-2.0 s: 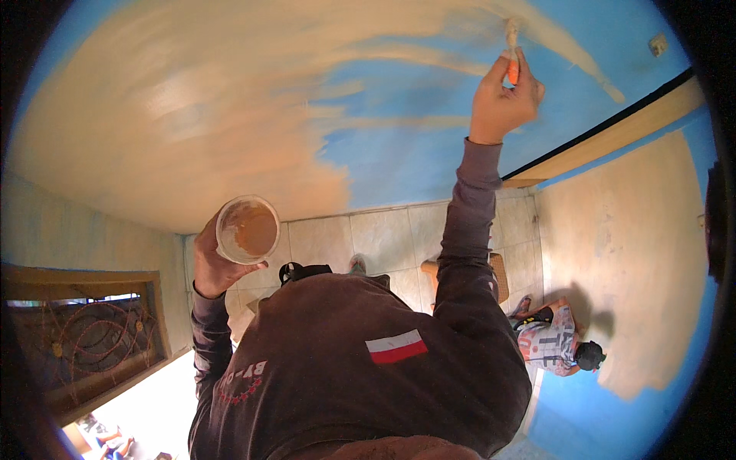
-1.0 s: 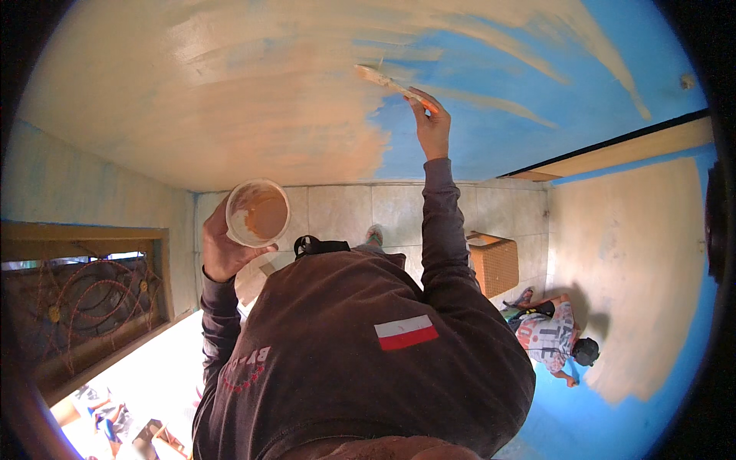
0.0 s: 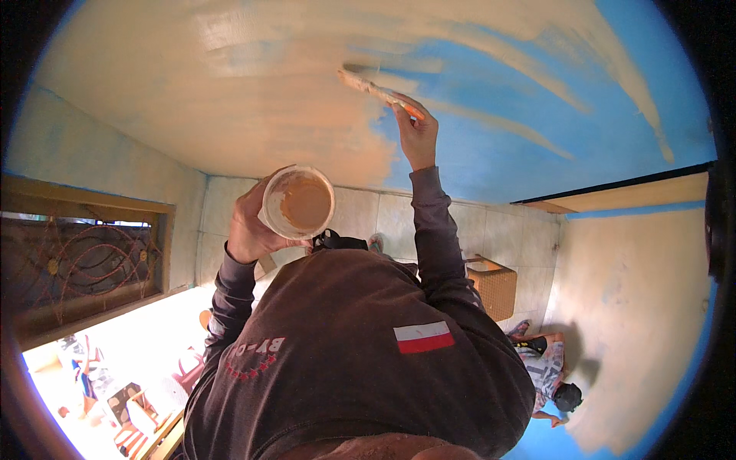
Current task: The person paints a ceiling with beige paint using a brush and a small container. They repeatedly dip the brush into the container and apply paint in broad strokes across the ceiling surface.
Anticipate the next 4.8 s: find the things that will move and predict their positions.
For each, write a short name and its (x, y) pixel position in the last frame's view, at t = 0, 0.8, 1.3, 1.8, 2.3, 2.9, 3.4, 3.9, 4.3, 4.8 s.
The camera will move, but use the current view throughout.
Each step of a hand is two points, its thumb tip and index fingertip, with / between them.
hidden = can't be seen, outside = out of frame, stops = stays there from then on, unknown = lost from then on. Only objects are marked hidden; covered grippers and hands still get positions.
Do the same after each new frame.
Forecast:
paintbrush with orange handle: (382, 94) (430, 111) (415, 86) (484, 135) (395, 106) (433, 90) (473, 116) (343, 189) (329, 191) (356, 183)
clear plastic cup of beige paint: (298, 202) (298, 204) (294, 203) (299, 201) (293, 202) (296, 199) (297, 199) (308, 195) (322, 204) (321, 198)
left hand: (313, 245)/(290, 173) (313, 245)/(289, 176) (313, 242)/(285, 178) (316, 239)/(286, 176) (311, 239)/(283, 178) (313, 236)/(283, 176) (313, 236)/(284, 172) (322, 225)/(297, 170) (333, 234)/(314, 175) (333, 226)/(311, 173)
right hand: (397, 105)/(396, 95) (440, 128)/(444, 114) (425, 99)/(429, 90) (496, 152)/(497, 141) (413, 119)/(411, 114) (446, 101)/(449, 95) (489, 129)/(489, 120) (352, 184)/(356, 175) (329, 197)/(338, 187) (366, 178)/(369, 172)

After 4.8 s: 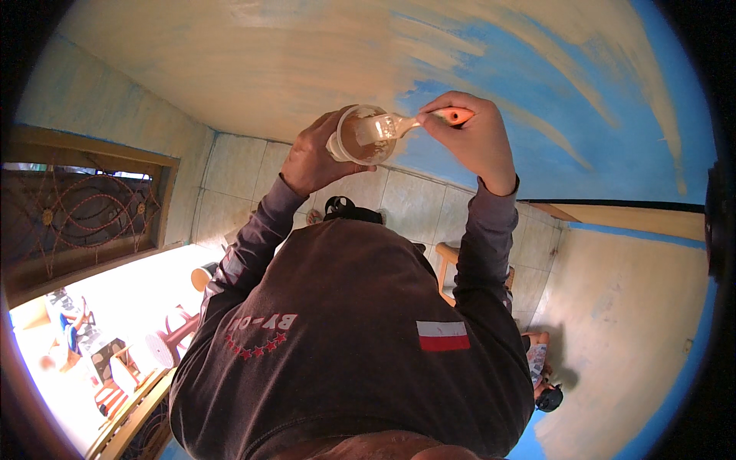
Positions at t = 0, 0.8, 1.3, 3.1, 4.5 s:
paintbrush with orange handle: (409, 123) (528, 51) (590, 79) (539, 3) (514, 65)
clear plastic cup of beige paint: (365, 136) (426, 55) (431, 52) (425, 63) (372, 103)
left hand: (371, 168)/(359, 108) (450, 87)/(413, 36) (452, 79)/(418, 27) (441, 98)/(411, 37) (386, 141)/(359, 77)
right hand: (423, 119)/(424, 115) (552, 73)/(547, 65) (600, 92)/(600, 88) (554, 22)/(558, 17) (523, 79)/(527, 76)

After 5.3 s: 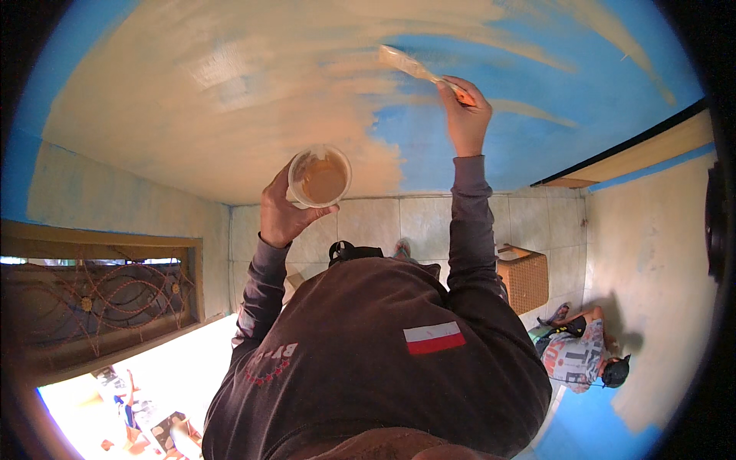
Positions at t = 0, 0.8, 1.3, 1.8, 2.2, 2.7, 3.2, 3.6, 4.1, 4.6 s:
paintbrush with orange handle: (429, 76) (478, 92) (393, 93) (364, 102) (420, 85) (373, 90) (490, 106) (355, 98) (410, 81) (516, 117)
clear plastic cup of beige paint: (320, 176) (310, 178) (310, 176) (298, 181) (295, 181) (305, 180) stops
left hand: (337, 208)/(304, 155) (330, 207)/(300, 160) (329, 205)/(300, 159) (319, 206)/(287, 166) (317, 205)/(285, 165) (324, 208)/(295, 162) (322, 208)/(290, 164) (324, 212)/(294, 164) (322, 210)/(290, 164) (322, 211)/(297, 165)
right hand: (443, 87)/(446, 80) (470, 103)/(480, 93) (387, 108)/(392, 94) (375, 112)/(377, 102) (428, 94)/(430, 85) (387, 101)/(388, 92) (495, 118)/(497, 111) (366, 107)/(367, 97) (420, 89)/(424, 82) (514, 128)/(521, 123)

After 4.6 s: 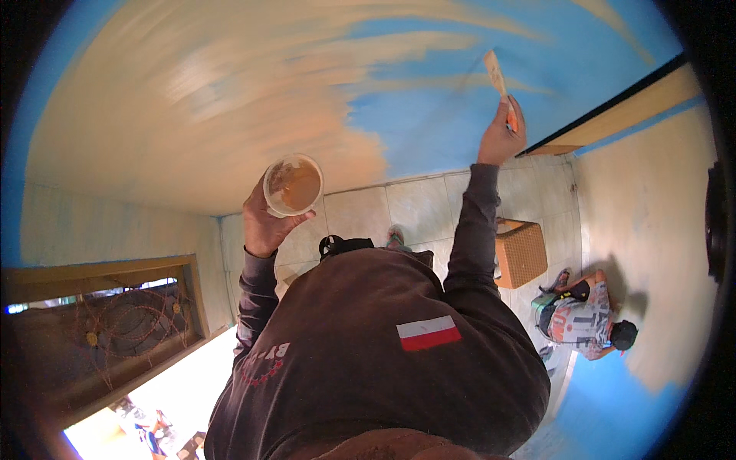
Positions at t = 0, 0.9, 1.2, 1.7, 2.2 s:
paintbrush with orange handle: (503, 90) (422, 69) (542, 87) (450, 69) (437, 73)
left hand: (314, 212)/(281, 167) (301, 205)/(279, 159) (309, 208)/(285, 159) (310, 213)/(281, 164) (313, 215)/(282, 166)
right hand: (502, 101)/(508, 95) (430, 82)/(435, 74) (537, 94)/(539, 90) (439, 79)/(449, 73) (446, 87)/(450, 77)

